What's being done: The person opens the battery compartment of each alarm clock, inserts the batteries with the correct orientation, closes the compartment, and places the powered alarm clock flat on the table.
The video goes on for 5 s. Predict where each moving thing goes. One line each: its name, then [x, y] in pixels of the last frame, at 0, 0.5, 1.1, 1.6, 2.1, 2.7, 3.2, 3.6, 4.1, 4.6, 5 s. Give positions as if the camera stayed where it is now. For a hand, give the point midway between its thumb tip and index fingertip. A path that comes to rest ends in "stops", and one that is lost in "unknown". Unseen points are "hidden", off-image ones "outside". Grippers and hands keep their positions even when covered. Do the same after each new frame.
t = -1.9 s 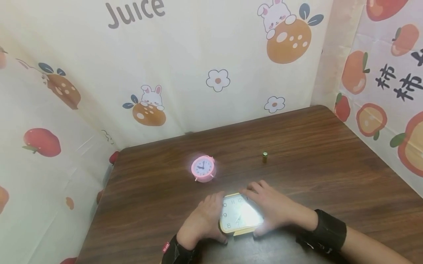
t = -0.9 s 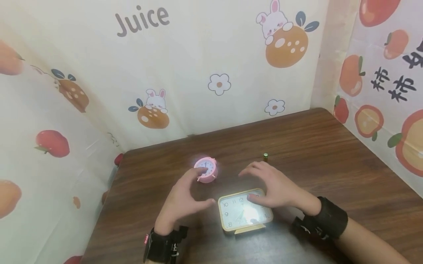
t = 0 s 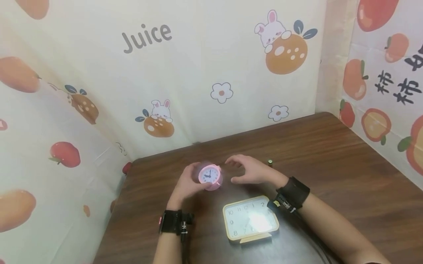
round pink alarm clock: [210, 177] [210, 176] [210, 176] [209, 176] [210, 175] [210, 174] [212, 173] [215, 172] stops
left hand: [205, 174] [212, 175] [211, 175] [213, 175] [213, 174] [214, 174] [215, 172] [216, 171] [216, 173] [216, 175] [216, 171]
right hand: [229, 173] [225, 165] [220, 165] [217, 172] [214, 174] [214, 174] [216, 171] [215, 168] [214, 169] [217, 168] [221, 172]

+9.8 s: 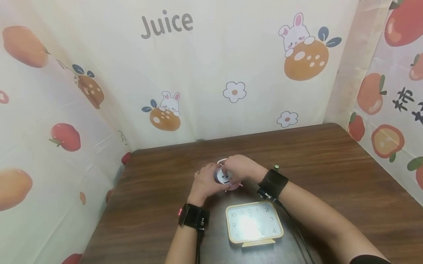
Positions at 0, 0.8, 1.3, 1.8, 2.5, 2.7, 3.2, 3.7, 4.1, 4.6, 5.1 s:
white battery cover: [227, 180] [226, 180] [226, 178] [228, 173] [238, 163] [243, 160] [255, 156] [268, 154] [274, 154] [280, 157] [284, 161]
right hand: [229, 180] [229, 178] [228, 177] [230, 174] [241, 164] [247, 162] [260, 158] [272, 156] [279, 155] [286, 158] [290, 162]

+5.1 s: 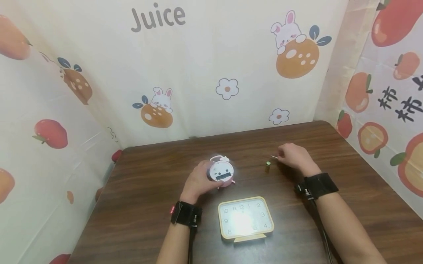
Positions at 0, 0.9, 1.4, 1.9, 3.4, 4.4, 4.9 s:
right hand: [281, 158] [285, 161] [280, 158] [277, 160] [269, 167] [267, 163] [267, 161]

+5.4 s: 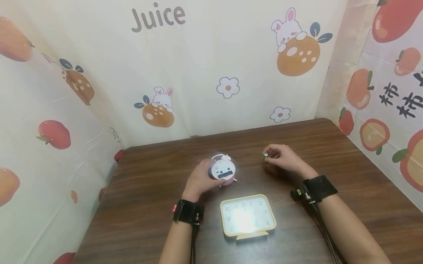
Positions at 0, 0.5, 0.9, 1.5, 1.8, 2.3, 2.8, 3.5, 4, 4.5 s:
green and gold battery: [266, 158] [257, 158] [250, 159] [243, 159] [239, 160] [232, 163] [228, 167] [226, 170] [223, 171] [222, 172]
right hand: [266, 158] [257, 158] [249, 159] [242, 159] [239, 160] [232, 163] [227, 168] [225, 170] [223, 174] [222, 176]

